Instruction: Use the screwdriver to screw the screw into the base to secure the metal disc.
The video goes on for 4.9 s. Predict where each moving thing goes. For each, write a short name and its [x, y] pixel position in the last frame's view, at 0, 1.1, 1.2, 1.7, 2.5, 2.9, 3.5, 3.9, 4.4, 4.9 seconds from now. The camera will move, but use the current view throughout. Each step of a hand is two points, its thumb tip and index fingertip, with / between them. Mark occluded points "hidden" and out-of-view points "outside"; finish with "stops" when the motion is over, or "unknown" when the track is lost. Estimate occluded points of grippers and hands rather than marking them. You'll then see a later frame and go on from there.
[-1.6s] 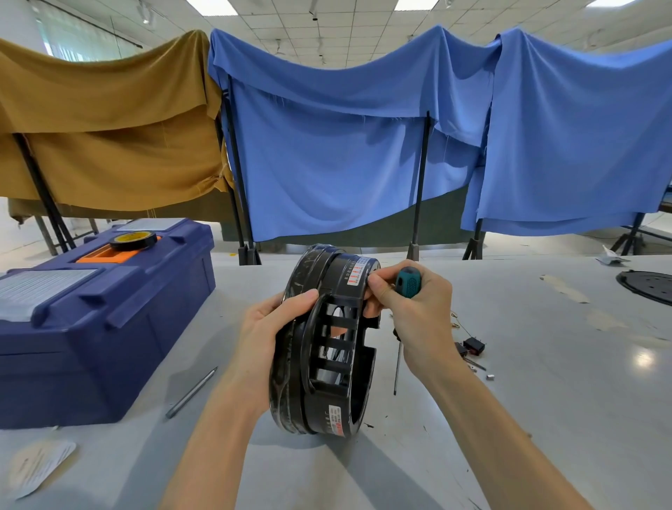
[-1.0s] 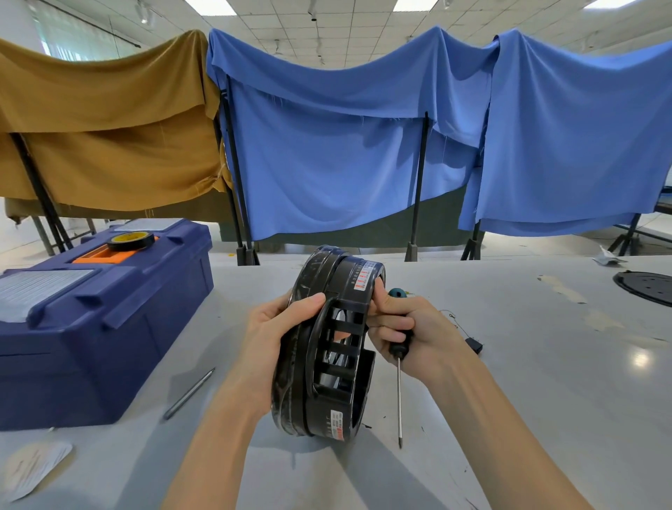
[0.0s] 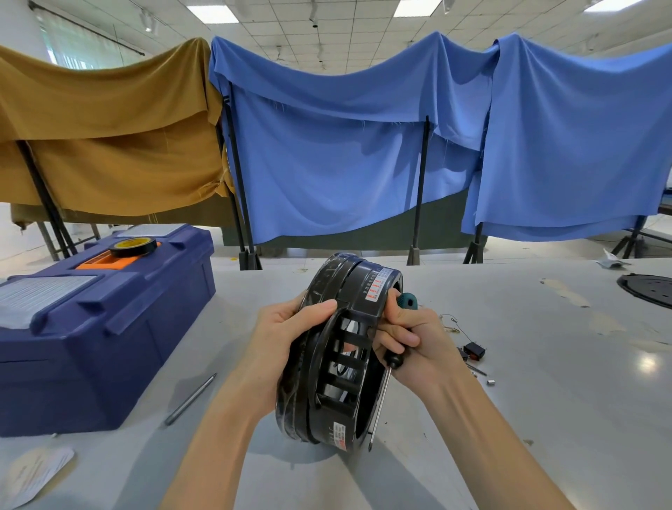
round black base with metal disc: [336, 352] [341, 339] [340, 343] [331, 355] [325, 373] [323, 379] [333, 384] [335, 387] [334, 380] [334, 380]
teal-handled screwdriver: [392, 361] [400, 367] [396, 378] [401, 416] [448, 455] [461, 454] [463, 451] [485, 438] [462, 353] [446, 346]
left hand: [337, 305]/[348, 311] [359, 302]/[361, 318] [363, 311]/[365, 318] [385, 344]/[381, 352] [399, 402]/[400, 360] [391, 414]/[399, 372] [394, 429]/[403, 386] [400, 435]/[410, 392] [400, 397]/[398, 382] [391, 419]/[400, 374]
right hand: [376, 300]/[384, 289] [382, 314]/[388, 301] [381, 329]/[389, 313] [386, 357]/[396, 350] [412, 414]/[405, 399] [414, 412]/[405, 407] [426, 405]/[444, 392] [456, 389]/[429, 382] [484, 288]/[488, 315] [454, 279]/[454, 315]

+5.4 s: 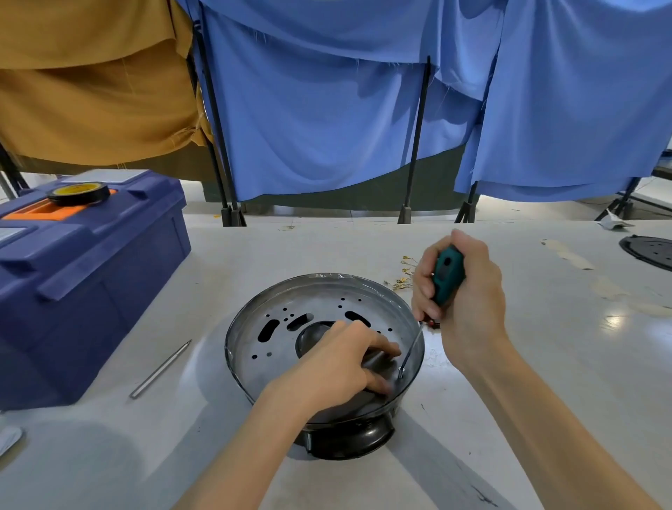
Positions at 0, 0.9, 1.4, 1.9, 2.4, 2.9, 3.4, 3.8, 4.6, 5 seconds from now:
teal-handled screwdriver: [436, 300] [424, 315] [418, 302] [408, 309] [413, 308] [408, 308] [406, 310] [415, 308] [429, 309] [438, 312]
long silver screw: [398, 380] [402, 378] [404, 375] [409, 376] [408, 379] [404, 375] [403, 376] [403, 375] [404, 366] [404, 363]
left hand: [390, 389]/[401, 344] [416, 369]/[417, 331] [426, 315]/[426, 313] [418, 313]/[427, 302] [411, 314]/[428, 317] [401, 304]/[424, 309] [401, 310]/[422, 306] [411, 314]/[424, 327] [424, 313]/[434, 313] [407, 369]/[408, 364]
right hand: [447, 235]/[427, 274] [443, 231]/[411, 271] [412, 252]/[405, 256] [396, 277]/[394, 254] [401, 269]/[391, 260] [395, 259]/[388, 252] [395, 272]/[393, 250] [429, 249]/[398, 252] [434, 253]/[421, 250] [447, 257]/[439, 259]

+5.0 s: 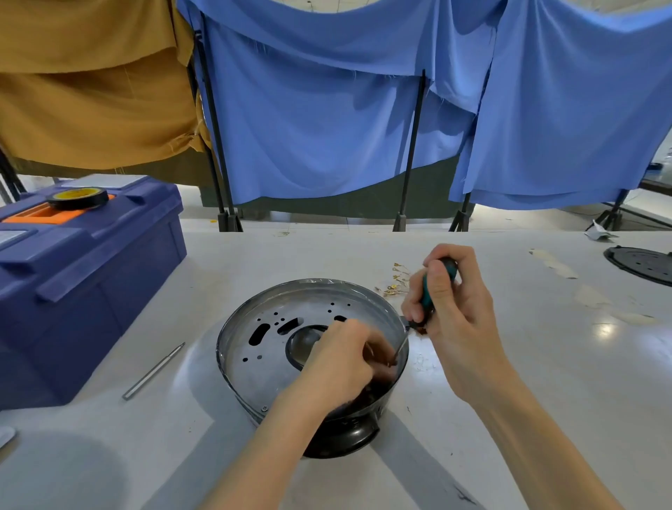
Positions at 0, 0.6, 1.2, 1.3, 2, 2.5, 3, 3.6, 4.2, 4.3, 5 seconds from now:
round black base with metal disc: [312, 356] [313, 356] [311, 370] [311, 370] [310, 371] [308, 374] stops
teal-handled screwdriver: [420, 315] [421, 331] [413, 343] [414, 339] [414, 340] [411, 340] [486, 322] [429, 343] [390, 340] [387, 342] [388, 331]
long silver screw: [390, 365] hidden hidden hidden hidden hidden [386, 397] [385, 398] [385, 398] [380, 401] [380, 402]
left hand: [393, 371]/[394, 366] [378, 367]/[379, 373] [385, 387]/[385, 387] [383, 388]/[386, 389] [383, 387]/[378, 387] [379, 385]/[378, 389] [370, 400]/[389, 385] [364, 398]/[384, 385] [384, 392]/[393, 364] [402, 375]/[401, 350] [405, 340]/[410, 340]
right hand: [429, 264]/[422, 266] [393, 337]/[393, 333] [399, 356]/[412, 350] [401, 350]/[415, 348] [403, 349]/[412, 346] [403, 353]/[412, 354] [480, 240]/[484, 283] [429, 270]/[445, 308] [390, 281]/[366, 287] [387, 289]/[373, 289] [364, 295]/[386, 274]

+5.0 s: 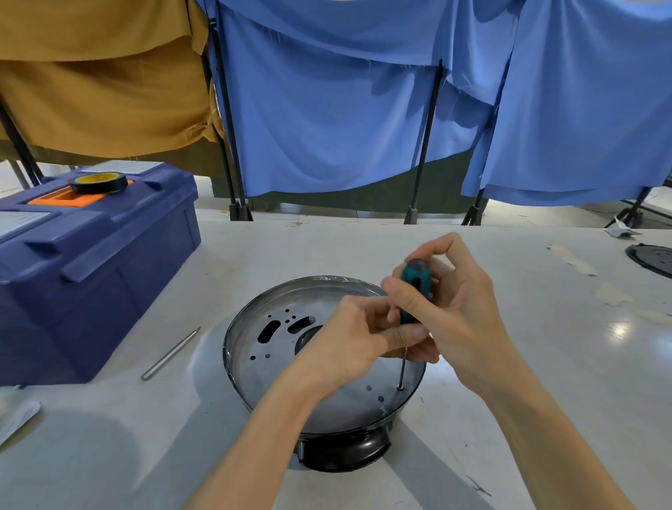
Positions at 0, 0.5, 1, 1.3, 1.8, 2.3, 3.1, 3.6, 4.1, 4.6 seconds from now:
teal-handled screwdriver: [410, 319] [430, 323] [416, 324] [408, 324] [408, 320] [410, 321] [408, 324] [405, 324] [404, 325] [412, 325]
left hand: [425, 329]/[430, 330] [419, 339]/[431, 327] [423, 340]/[418, 327] [403, 328]/[427, 327] [417, 331]/[424, 314] [421, 337]/[412, 317] [416, 337]/[417, 314] [417, 338]/[413, 319] [422, 336]/[425, 325] [417, 329]/[433, 327]
right hand: [386, 282]/[408, 262] [383, 289]/[414, 297] [398, 268]/[381, 252] [408, 284]/[388, 260] [408, 276]/[389, 258] [408, 277]/[398, 262] [406, 283]/[398, 263] [400, 284]/[401, 257] [393, 284]/[406, 266] [413, 286]/[396, 264]

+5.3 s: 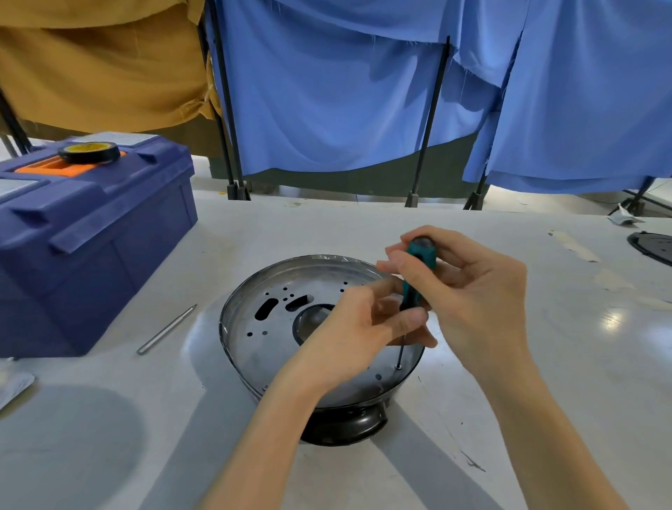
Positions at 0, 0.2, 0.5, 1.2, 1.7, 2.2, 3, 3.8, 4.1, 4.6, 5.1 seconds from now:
teal-handled screwdriver: [411, 299] [421, 302] [412, 299] [411, 297] [409, 298] [421, 301] [397, 297] [406, 295] [409, 297] [415, 299] [429, 304]
left hand: [420, 309]/[430, 296] [416, 310]/[437, 311] [414, 306]/[431, 303] [416, 306]/[429, 300] [412, 305]/[432, 311] [416, 312]/[435, 311] [401, 304]/[420, 315] [406, 300]/[426, 313] [412, 300]/[427, 297] [416, 302]/[433, 313] [419, 308]/[441, 308]
right hand: [398, 258]/[404, 240] [402, 245]/[424, 254] [415, 264]/[401, 241] [403, 259]/[398, 245] [410, 264]/[393, 222] [410, 247]/[429, 241] [389, 250]/[387, 226] [413, 247]/[401, 215] [403, 252]/[395, 243] [418, 260]/[395, 228] [418, 250]/[433, 254]

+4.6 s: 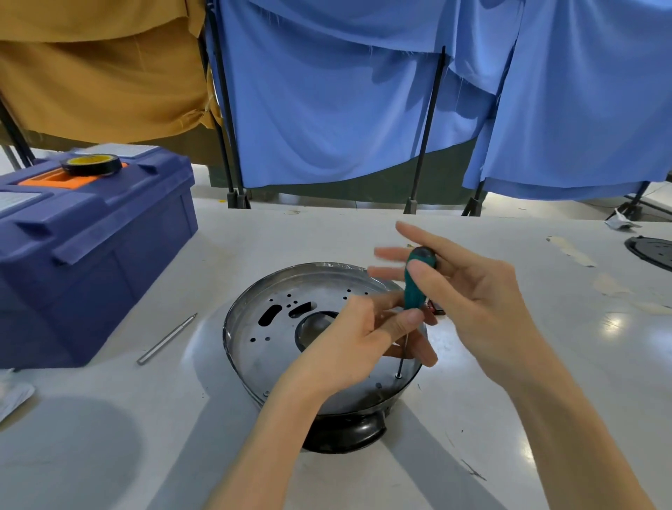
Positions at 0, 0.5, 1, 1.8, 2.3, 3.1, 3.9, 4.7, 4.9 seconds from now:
round black base with metal disc: [324, 347] [324, 347] [324, 346] [327, 372] [321, 360] stops
teal-handled screwdriver: [413, 307] [427, 311] [490, 291] [437, 317] [468, 317] [489, 322] [478, 319] [475, 334] [469, 357]
long silver screw: hidden hidden [467, 322] [467, 322] [467, 322] [467, 322] [459, 324] [407, 319] hidden
left hand: [415, 310]/[431, 320] [417, 316]/[439, 315] [395, 359]/[390, 320] [376, 407]/[396, 376] [395, 372]/[392, 317] [395, 372]/[394, 316] [395, 373]/[392, 316] [393, 310]/[393, 316] [397, 327]/[400, 334]
right hand: [415, 269]/[392, 237] [416, 258]/[430, 263] [445, 260]/[448, 267] [424, 317]/[416, 314] [440, 315]/[442, 326] [474, 337]/[479, 331] [476, 329]/[480, 321] [414, 287]/[421, 299] [411, 307]/[407, 307]

